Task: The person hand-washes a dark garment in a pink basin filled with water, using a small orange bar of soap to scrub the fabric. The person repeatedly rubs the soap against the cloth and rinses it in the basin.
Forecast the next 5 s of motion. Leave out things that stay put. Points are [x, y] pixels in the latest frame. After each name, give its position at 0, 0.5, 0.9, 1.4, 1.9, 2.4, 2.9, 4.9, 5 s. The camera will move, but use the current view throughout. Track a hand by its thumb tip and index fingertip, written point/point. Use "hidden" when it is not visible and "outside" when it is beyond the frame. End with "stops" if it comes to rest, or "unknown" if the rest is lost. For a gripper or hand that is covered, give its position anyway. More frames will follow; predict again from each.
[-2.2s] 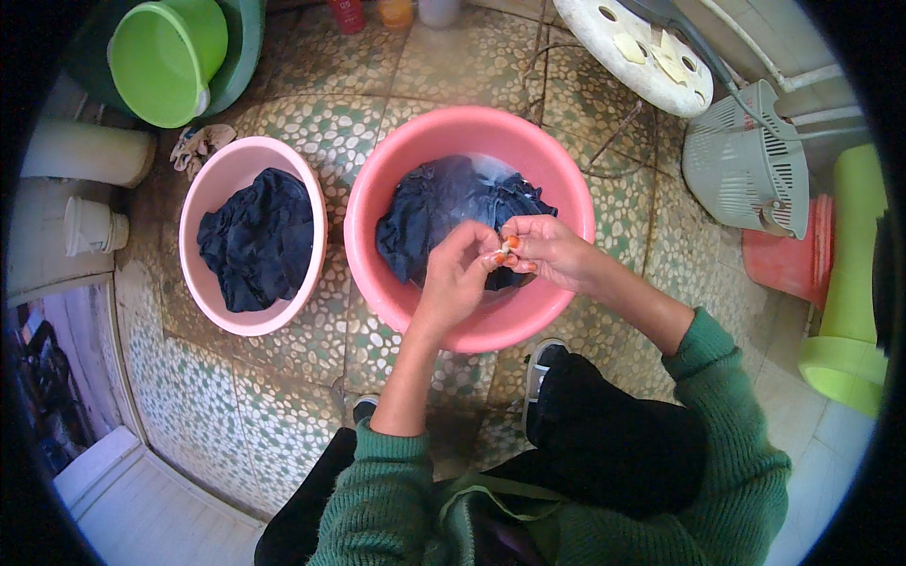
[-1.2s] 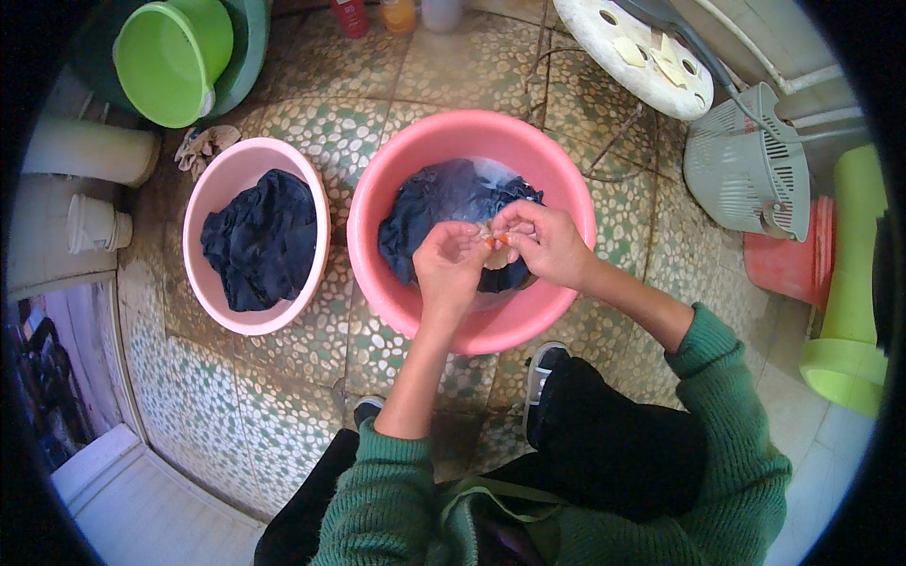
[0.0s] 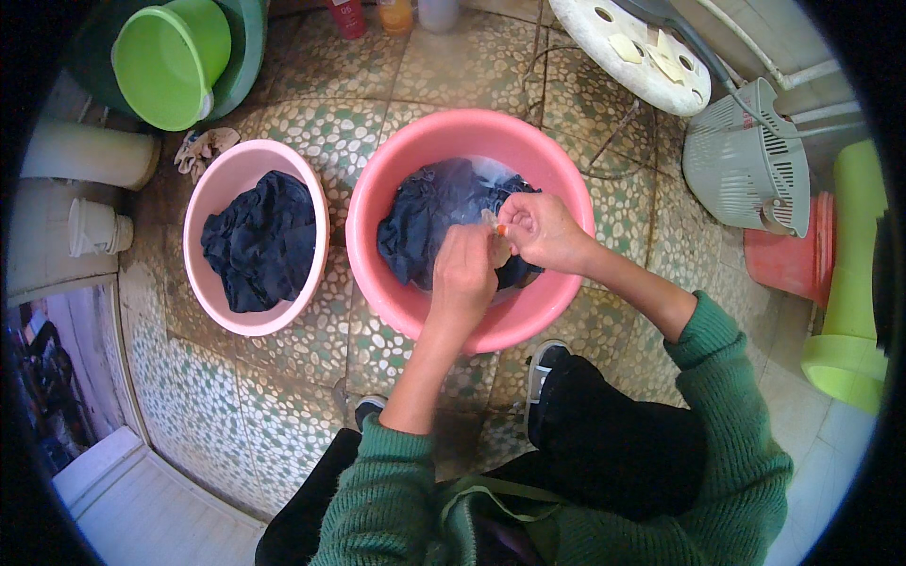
left hand: [489, 241]/[490, 235] [476, 244]/[481, 237] [481, 240]/[485, 231] [480, 239]/[480, 235] [483, 240]/[481, 229] [484, 243]/[480, 241] [480, 239]/[485, 230] [480, 240]/[476, 239] [474, 239]/[470, 237]

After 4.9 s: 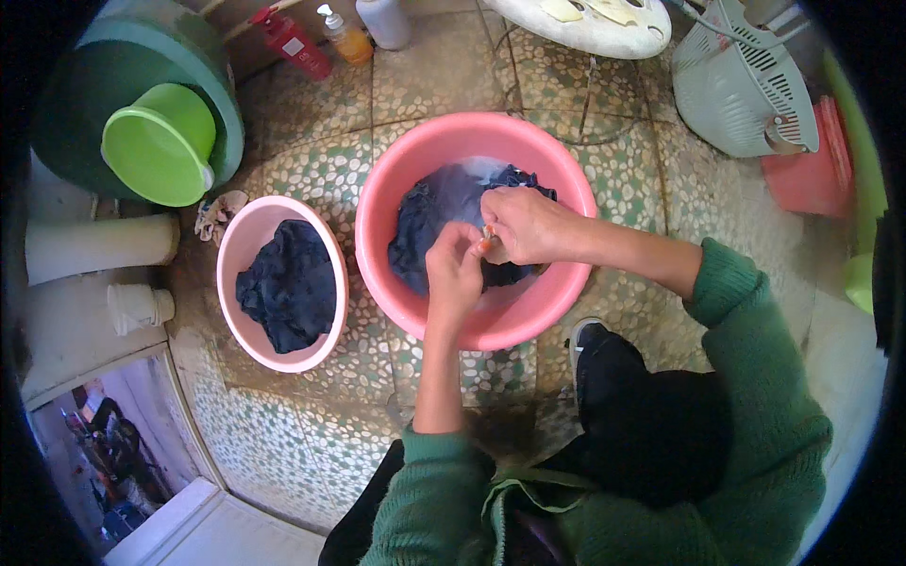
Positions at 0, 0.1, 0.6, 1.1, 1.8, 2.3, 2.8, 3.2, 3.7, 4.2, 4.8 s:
beige nylon stocking: [493, 248] [488, 251] [495, 248] [489, 245] [483, 236] [485, 247] [481, 238] [481, 236] [486, 225] [468, 229] [474, 222]
left hand: [482, 241]/[478, 242] [476, 242]/[471, 241] [476, 239]/[476, 235] [477, 240]/[468, 235] [474, 236]/[471, 234] [474, 240]/[466, 239] [466, 237]/[468, 229] [468, 235]/[466, 230] [477, 235]/[468, 221] [459, 230]/[455, 222] [474, 236]/[472, 230]
right hand: [492, 238]/[497, 229] [488, 237]/[492, 231] [497, 232]/[497, 228] [492, 228]/[494, 223] [491, 227]/[491, 223] [484, 225]/[485, 223] [483, 228]/[490, 221] [489, 231]/[494, 225] [499, 217]/[501, 215] [485, 212]/[492, 210] [491, 225]/[496, 223]

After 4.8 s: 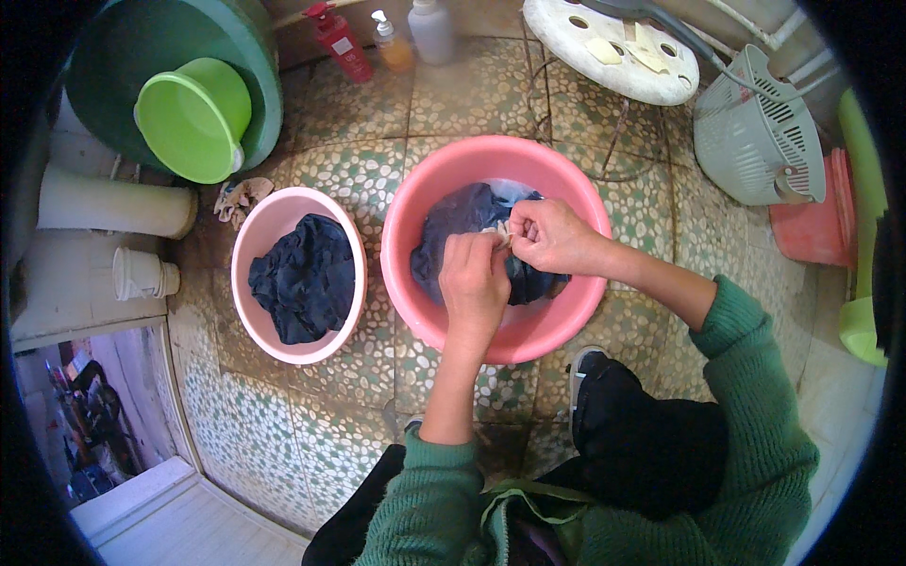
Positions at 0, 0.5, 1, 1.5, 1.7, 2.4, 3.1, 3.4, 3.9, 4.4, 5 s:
beige nylon stocking: [501, 238] [497, 243] [507, 250] [506, 248] [504, 244] [488, 216] [495, 213] [512, 219] [500, 234] [503, 245] [499, 245]
left hand: [500, 250]/[500, 244] [490, 253]/[489, 249] [497, 251]/[491, 247] [495, 254]/[495, 256] [477, 237]/[474, 242] [465, 185]/[471, 177] [489, 213]/[470, 192] [512, 224]/[512, 221] [524, 263]/[528, 262] [491, 250]/[497, 249] [484, 249]/[478, 238]
right hand: [517, 242]/[521, 241] [516, 235]/[518, 234] [518, 233]/[523, 231] [520, 228]/[525, 227] [526, 219]/[529, 219] [510, 224]/[501, 214] [515, 204]/[515, 201] [519, 230]/[526, 224] [539, 248]/[540, 249] [537, 254]/[534, 252] [520, 244]/[516, 244]

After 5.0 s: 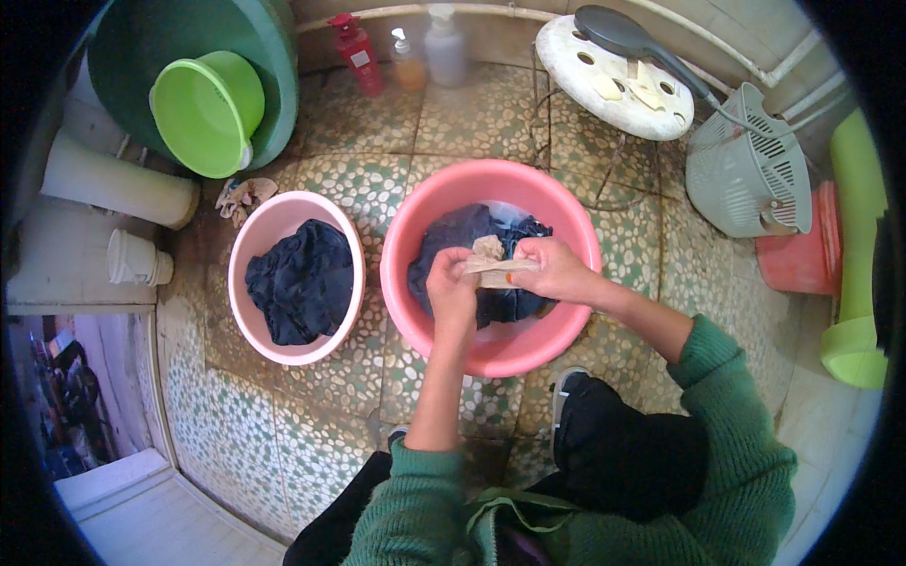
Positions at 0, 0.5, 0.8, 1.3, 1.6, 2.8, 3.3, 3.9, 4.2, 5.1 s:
pale yellow oval soap sliver: [607, 88] [607, 88] [607, 88] [607, 88] [607, 88] [607, 88] [564, 165] [504, 266] [510, 264] [516, 275]
left hand: [478, 268]/[473, 256] [471, 253]/[473, 268] [505, 276]/[499, 275] [490, 274]/[481, 265] [465, 260]/[454, 259] [476, 254]/[490, 254] [464, 251]/[476, 248] [483, 254]/[491, 249] [485, 254]/[494, 253] [498, 264]/[496, 265]
right hand: [512, 264]/[509, 264] [512, 264]/[509, 266] [518, 254]/[515, 248] [511, 253]/[503, 251] [499, 264]/[493, 264] [541, 221]/[537, 212] [594, 113]/[589, 85] [502, 253]/[494, 260] [507, 255]/[499, 257] [517, 268]/[511, 258]

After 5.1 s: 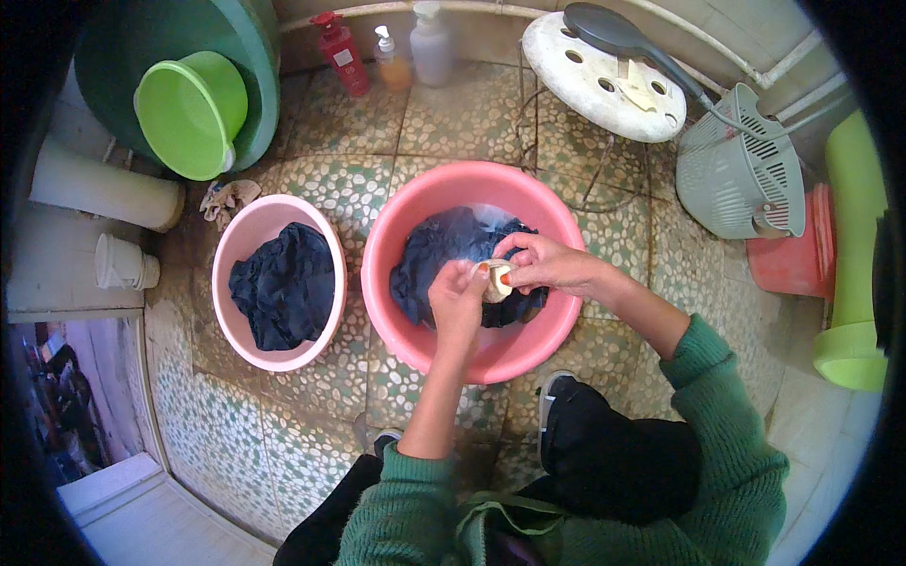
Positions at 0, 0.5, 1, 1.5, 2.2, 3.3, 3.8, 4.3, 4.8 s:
thin pale yellow soap sliver: [636, 96] [636, 96] [636, 96] [636, 96] [632, 100] [509, 274] [501, 279] [508, 273] hidden
left hand: [484, 268]/[482, 269] [495, 273]/[492, 273] [485, 263]/[478, 264] [504, 274]/[499, 271] [486, 265]/[489, 274] [488, 268]/[491, 269] [489, 270]/[495, 266] [487, 274]/[491, 267] [494, 273]/[489, 264]
right hand: [503, 272]/[497, 262] [498, 284]/[505, 268] [503, 271]/[504, 271] [494, 277]/[512, 266] [617, 118]/[621, 101] [494, 282]/[504, 287] [507, 291]/[521, 304] [505, 283]/[523, 296] [500, 287]/[503, 294]

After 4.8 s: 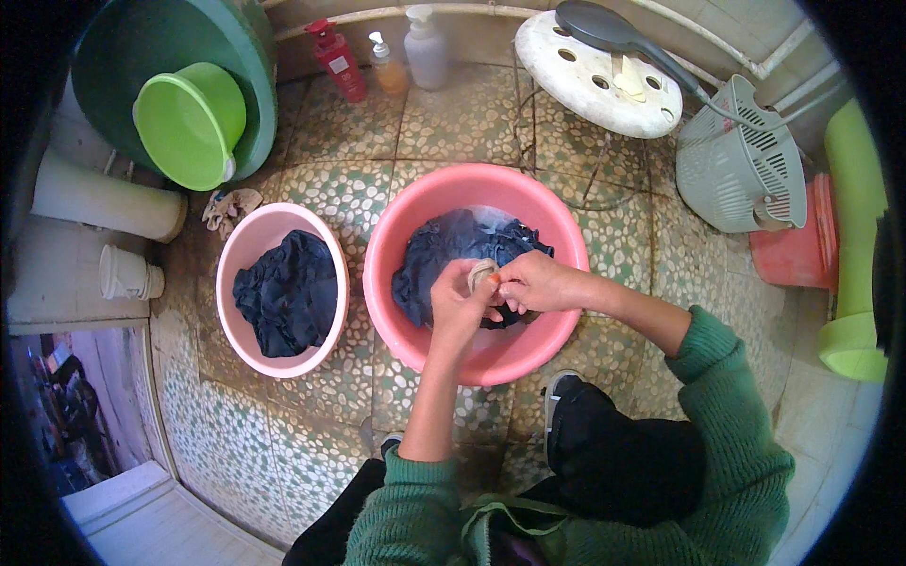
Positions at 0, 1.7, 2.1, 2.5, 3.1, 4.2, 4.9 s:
beige nylon stocking: [483, 276] [481, 294] [480, 294] [485, 290] [500, 296] [480, 280] [479, 279]
stuck-together cream soap pieces: [630, 79] [626, 79] [638, 86] [601, 126] [494, 262] [507, 284] [508, 277]
left hand: [494, 275]/[489, 267] [480, 286]/[486, 284] [476, 287]/[482, 284] [485, 282]/[490, 277] [496, 273]/[505, 278] [490, 280]/[490, 261] [481, 278]/[467, 263]
right hand: [500, 289]/[504, 296] [617, 89]/[627, 64] [630, 84]/[638, 67] [595, 133]/[596, 113] [511, 256]/[496, 242] [503, 280]/[492, 280] [498, 285]/[505, 265]

